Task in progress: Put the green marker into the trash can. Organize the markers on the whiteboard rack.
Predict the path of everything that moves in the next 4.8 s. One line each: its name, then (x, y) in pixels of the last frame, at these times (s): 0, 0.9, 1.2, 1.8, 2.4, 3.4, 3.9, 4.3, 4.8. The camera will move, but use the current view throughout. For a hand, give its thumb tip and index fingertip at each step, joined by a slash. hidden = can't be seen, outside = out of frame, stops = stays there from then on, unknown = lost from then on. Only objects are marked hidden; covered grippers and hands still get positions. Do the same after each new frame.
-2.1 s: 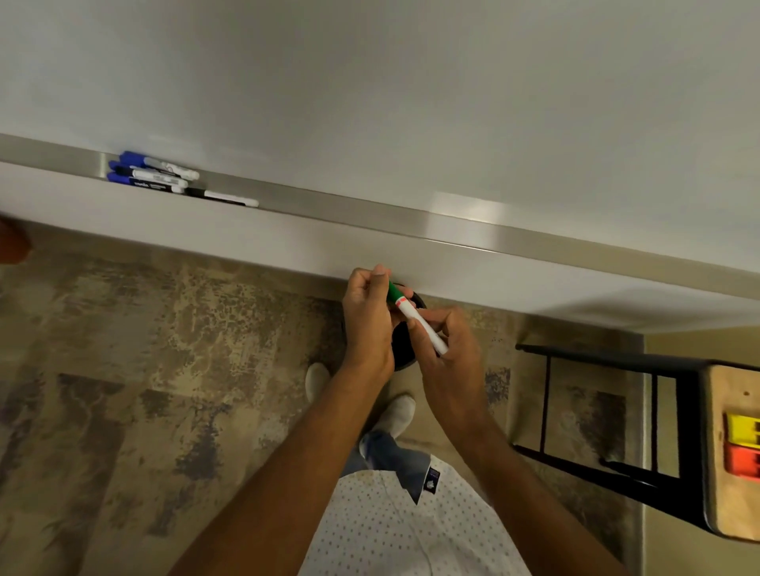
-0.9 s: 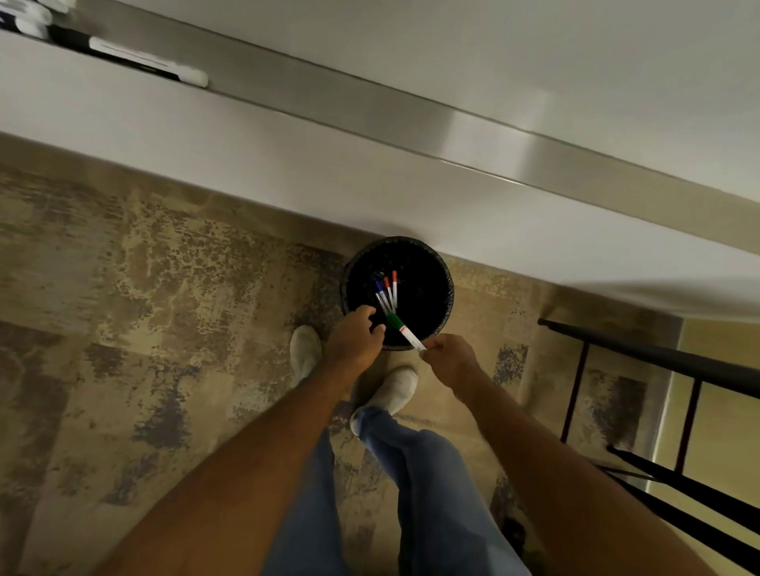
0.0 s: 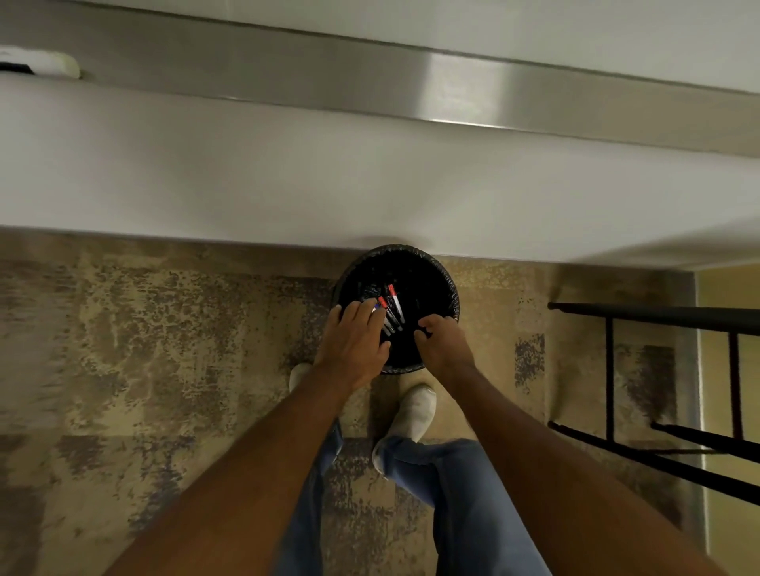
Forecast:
bunch of black and blue markers: (12, 59) (12, 59) (12, 59) (12, 59) outside (61, 86) (62, 86) (60, 94) (84, 74)
left hand: (387, 341)/(379, 305) (311, 394)/(291, 328) (144, 378)/(109, 298) outside outside outside outside outside outside
right hand: (418, 331)/(423, 325) (379, 366)/(383, 351) (203, 315)/(221, 290) outside outside (30, 62)/(37, 22) outside outside outside/(16, 20)

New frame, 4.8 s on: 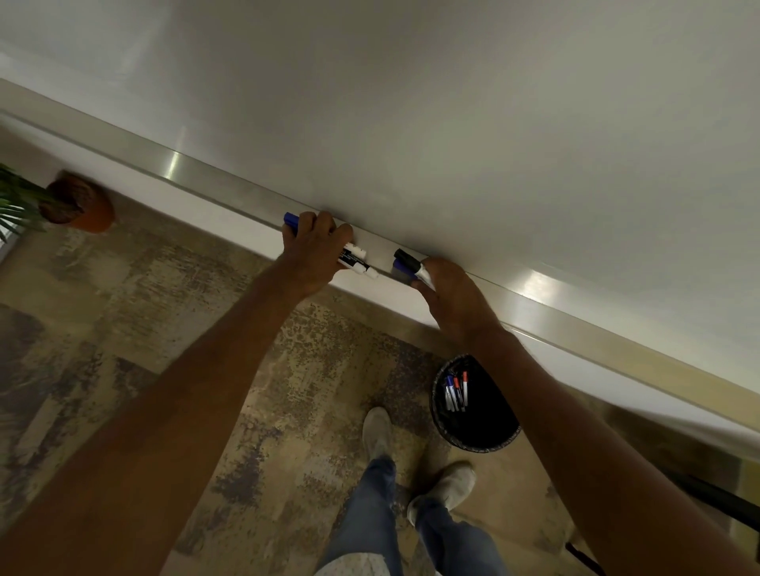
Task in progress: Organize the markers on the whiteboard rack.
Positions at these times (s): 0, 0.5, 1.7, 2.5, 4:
bunch of blue markers with black labels: (331, 243) (393, 257) (511, 311) (511, 314) (523, 316)
bunch of black and blue markers: (425, 276) (485, 296) (589, 346) (605, 350) (606, 350)
left hand: (341, 267)/(341, 238) (392, 272)/(406, 255) (542, 341)/(517, 308) (518, 324)/(528, 302) (515, 319)/(506, 290)
right hand: (417, 279)/(424, 264) (489, 314)/(491, 290) (592, 354)/(594, 334) (623, 367)/(626, 340) (655, 367)/(654, 349)

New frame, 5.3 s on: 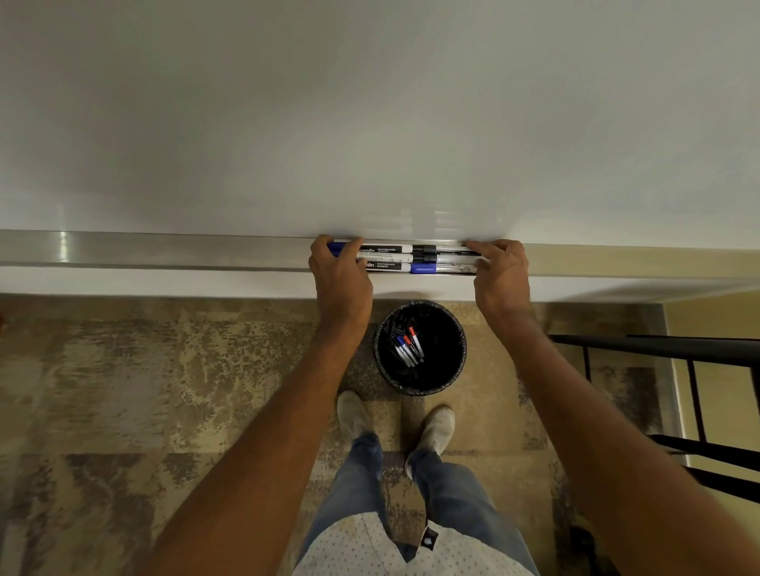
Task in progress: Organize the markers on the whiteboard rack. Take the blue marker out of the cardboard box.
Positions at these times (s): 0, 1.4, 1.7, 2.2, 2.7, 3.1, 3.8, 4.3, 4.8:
left hand: (360, 261)/(353, 239) (452, 318)/(441, 282) (576, 367)/(566, 323) outside outside outside outside outside outside
right hand: (491, 265)/(477, 240) (540, 333)/(564, 307) (638, 385)/(667, 359) outside outside outside outside outside outside

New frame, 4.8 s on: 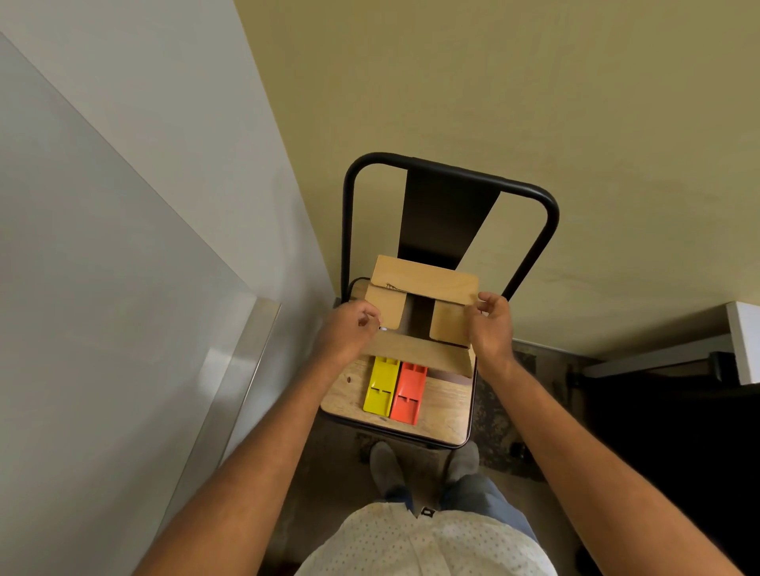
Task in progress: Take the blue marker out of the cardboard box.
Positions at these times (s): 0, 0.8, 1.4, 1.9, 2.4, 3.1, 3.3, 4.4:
left hand: (381, 321)/(382, 316) (413, 337)/(402, 315) (385, 304)/(394, 277) (372, 287)/(375, 257) (376, 286)/(379, 256) (371, 286)/(376, 257) stops
right hand: (469, 308)/(479, 298) (425, 327)/(480, 291) (420, 334)/(487, 292) (471, 313)/(498, 302) (490, 336)/(485, 301) (393, 300)/(391, 301) (391, 300)/(388, 301) (381, 292)/(378, 296)

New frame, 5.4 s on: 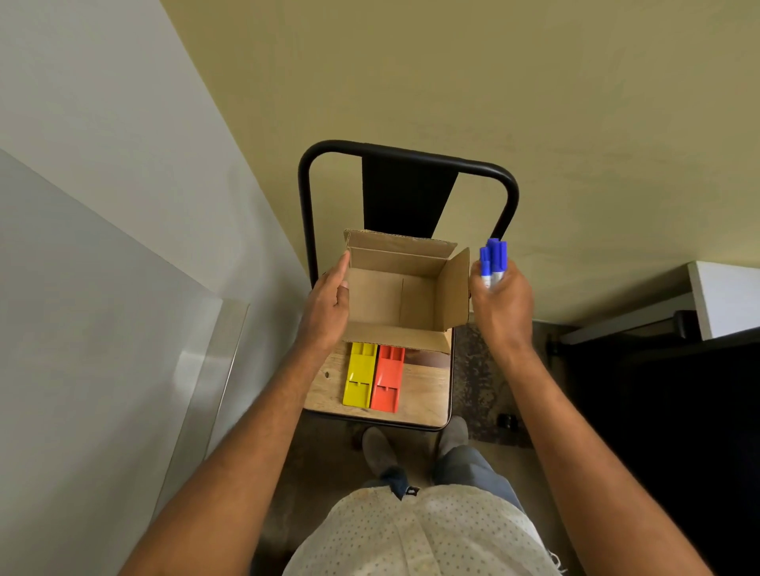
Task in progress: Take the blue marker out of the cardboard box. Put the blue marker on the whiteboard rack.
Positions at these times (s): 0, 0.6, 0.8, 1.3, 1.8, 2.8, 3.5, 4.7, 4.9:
cardboard box: (400, 293) (396, 295) (395, 296) (394, 299) (394, 294) (395, 313) (395, 313) hidden hidden
bunch of blue-capped white markers: (495, 281) (457, 306) (450, 308) (460, 295) (463, 302) (371, 423) outside outside outside
left hand: (342, 283)/(344, 251) (361, 292)/(349, 268) (370, 305)/(360, 285) (368, 353)/(356, 294) (361, 299)/(345, 280) (328, 365)/(338, 363) outside outside outside
right hand: (480, 271)/(482, 278) (434, 292)/(437, 291) (433, 297)/(438, 296) (445, 289)/(453, 281) (450, 294)/(450, 287) (351, 408)/(374, 403) outside outside outside

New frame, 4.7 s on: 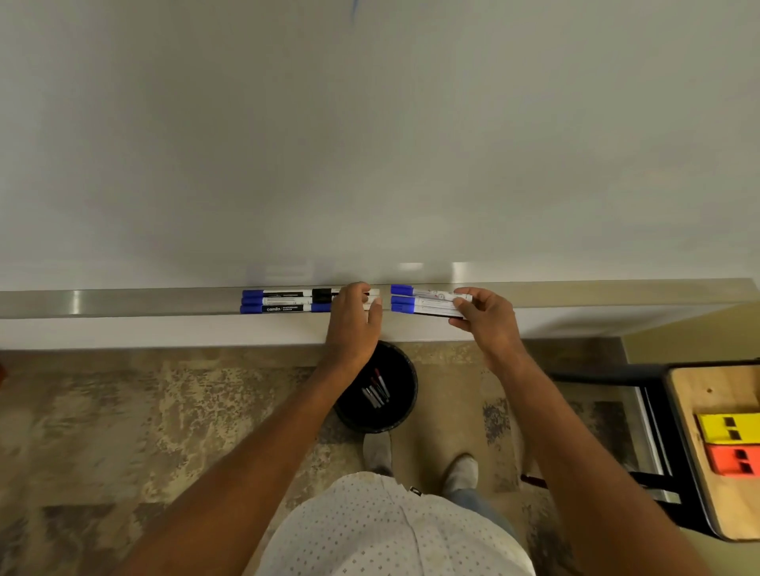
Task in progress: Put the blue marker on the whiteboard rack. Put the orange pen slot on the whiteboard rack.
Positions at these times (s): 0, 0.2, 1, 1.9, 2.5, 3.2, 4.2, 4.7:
bunch of blue markers with black labels: (277, 300) (277, 300) (277, 300) (277, 300) (277, 299) (275, 299) (327, 310) hidden
bunch of blue-capped white markers: (431, 302) (435, 295) (421, 296) (416, 297) stops
left hand: (376, 299)/(371, 292) (385, 319)/(374, 291) (394, 334)/(381, 291) (395, 337)/(382, 293) (274, 299)/(251, 287) (266, 298)/(253, 291) (566, 369)/(562, 341) (737, 471)/(733, 437)
right hand: (460, 302)/(456, 297) (460, 294)/(456, 289) (446, 294)/(449, 282) (452, 303)/(450, 285) (445, 300)/(448, 285) (441, 297)/(443, 285) (633, 384)/(644, 374) outside

